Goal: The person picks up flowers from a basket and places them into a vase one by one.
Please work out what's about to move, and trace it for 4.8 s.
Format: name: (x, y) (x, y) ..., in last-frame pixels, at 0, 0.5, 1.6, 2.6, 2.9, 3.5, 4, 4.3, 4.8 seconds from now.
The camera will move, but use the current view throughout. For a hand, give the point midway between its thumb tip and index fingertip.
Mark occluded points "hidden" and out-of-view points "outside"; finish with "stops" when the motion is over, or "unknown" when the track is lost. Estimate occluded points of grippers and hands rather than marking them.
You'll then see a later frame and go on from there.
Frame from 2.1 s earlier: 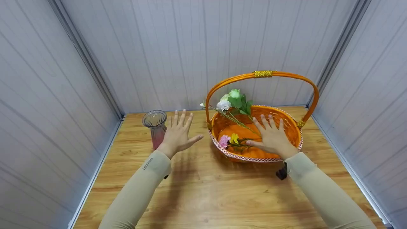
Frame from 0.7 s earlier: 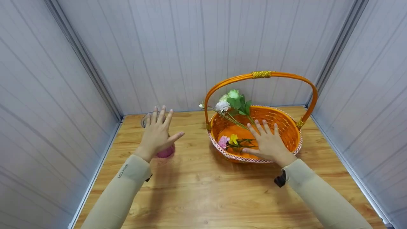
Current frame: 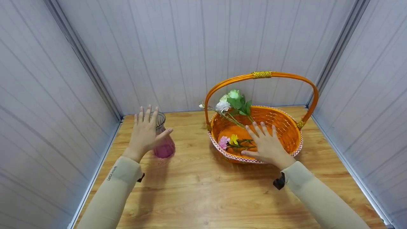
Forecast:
left hand: (163, 117) (155, 118) (147, 123) (147, 130) (148, 132) (151, 136) (153, 138) stops
right hand: (242, 138) (241, 140) (242, 144) (244, 152) (245, 155) (245, 158) (246, 161) stops

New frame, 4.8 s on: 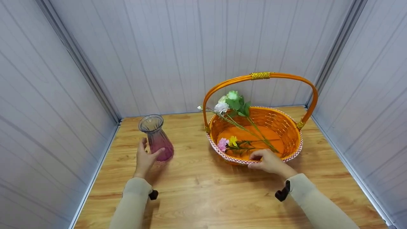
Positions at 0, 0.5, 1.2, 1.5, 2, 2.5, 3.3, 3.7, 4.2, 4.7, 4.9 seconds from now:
pink glass vase: (158, 139) (158, 139) (158, 139) (158, 139) (158, 138) (161, 140) (169, 143) (175, 144) (183, 147) (192, 151) (196, 153)
left hand: (152, 142) (156, 142) (157, 142) (157, 142) (157, 142) (160, 143) (168, 146) (174, 149) (181, 150) (190, 154) (194, 155)

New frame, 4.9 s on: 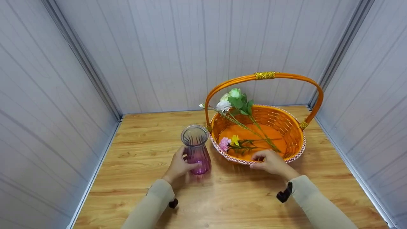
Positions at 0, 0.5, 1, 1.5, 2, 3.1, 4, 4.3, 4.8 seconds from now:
pink glass vase: (198, 152) (204, 156) (208, 160) (208, 163) stops
left hand: (195, 154) (202, 157) (207, 160) (207, 163) stops
right hand: (248, 164) (249, 164) (249, 164) (249, 164) (248, 164) (248, 163) (250, 156) (251, 154) (252, 149)

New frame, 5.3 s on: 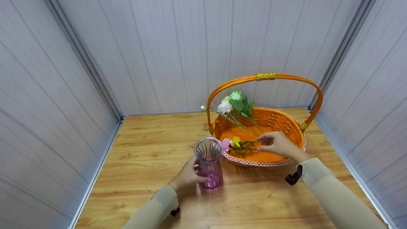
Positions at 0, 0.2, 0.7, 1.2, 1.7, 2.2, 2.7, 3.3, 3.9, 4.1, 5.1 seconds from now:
right hand: (255, 145) (255, 142) (257, 136) (257, 132) (256, 128) (256, 128) (254, 129) (252, 129) (251, 132) (251, 133) (252, 129)

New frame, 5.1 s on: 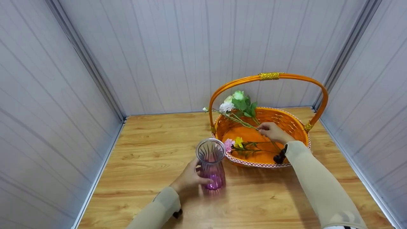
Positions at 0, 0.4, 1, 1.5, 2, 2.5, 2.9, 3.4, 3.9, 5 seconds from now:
white flower stem with bud: (240, 120) (240, 118) (242, 113) (245, 110) (248, 105) (250, 101) (253, 104) (258, 110) (264, 114) (276, 122)
right hand: (255, 130) (256, 127) (260, 125) (261, 123) (259, 120) (258, 121) (256, 123) (252, 129) (249, 132) (249, 134)

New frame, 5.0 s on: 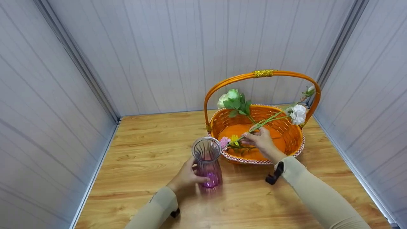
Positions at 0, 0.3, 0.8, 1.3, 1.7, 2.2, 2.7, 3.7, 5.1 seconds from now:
white flower stem with bud: (271, 119) (272, 119) (275, 120) (276, 114) (281, 111) (288, 101) (280, 94) (247, 91) (208, 103)
right hand: (244, 131) (244, 132) (245, 134) (250, 130) (255, 125) (262, 114) (253, 111) (231, 115) (207, 125)

